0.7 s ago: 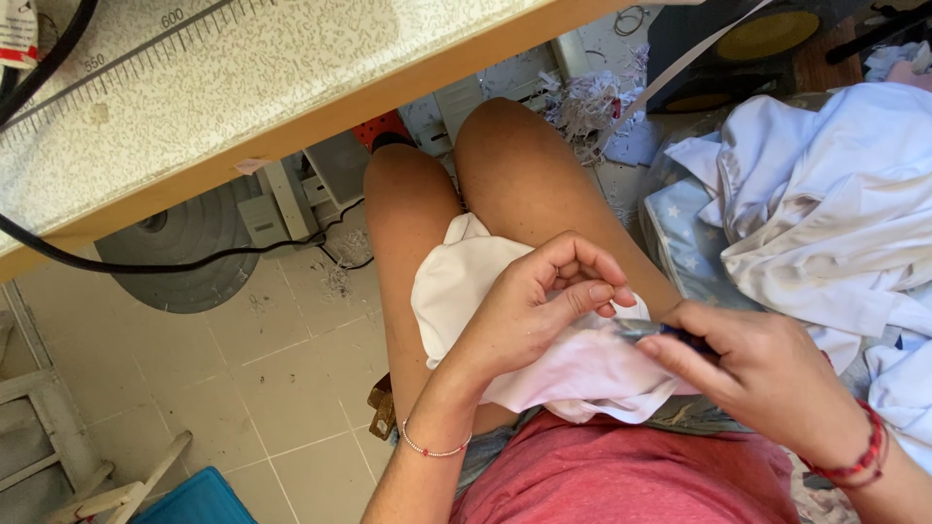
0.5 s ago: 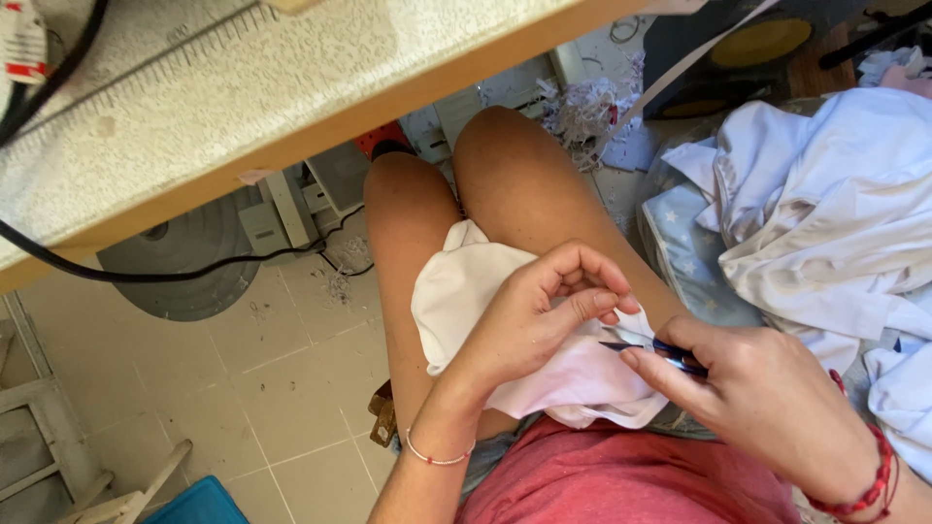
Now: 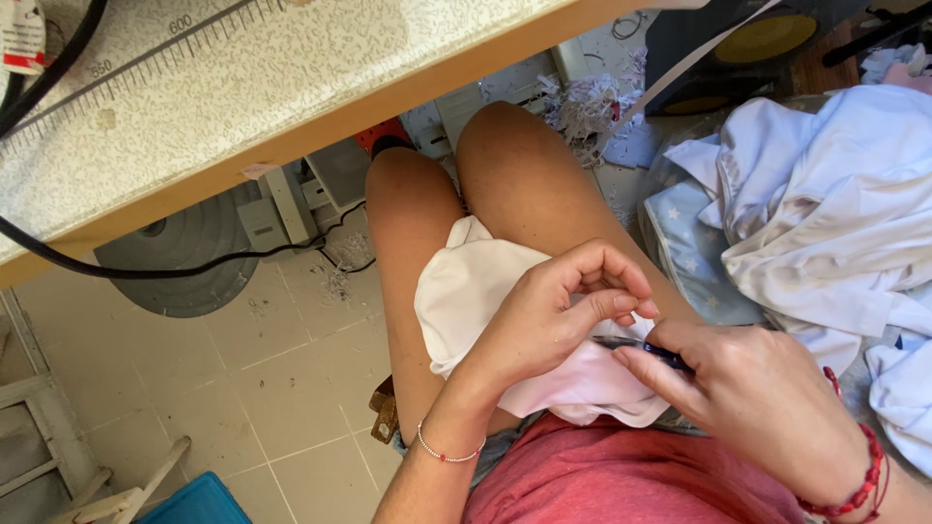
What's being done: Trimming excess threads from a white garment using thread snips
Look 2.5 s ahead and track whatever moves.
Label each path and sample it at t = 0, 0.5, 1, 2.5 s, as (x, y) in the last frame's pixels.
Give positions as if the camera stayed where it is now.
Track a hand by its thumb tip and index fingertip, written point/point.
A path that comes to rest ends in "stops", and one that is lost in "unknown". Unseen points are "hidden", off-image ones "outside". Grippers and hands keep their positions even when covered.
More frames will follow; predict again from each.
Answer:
dark blue thread snips: (650, 351) (644, 354) (765, 273) hidden
small white garment: (533, 332) (531, 324) (560, 330) (530, 322)
left hand: (637, 299)/(641, 294) (638, 297)/(644, 292) (447, 256)/(446, 251) (609, 368)/(587, 364)
right hand: (634, 362)/(661, 363) (629, 369)/(657, 377) (766, 297)/(760, 287) (632, 376)/(620, 364)

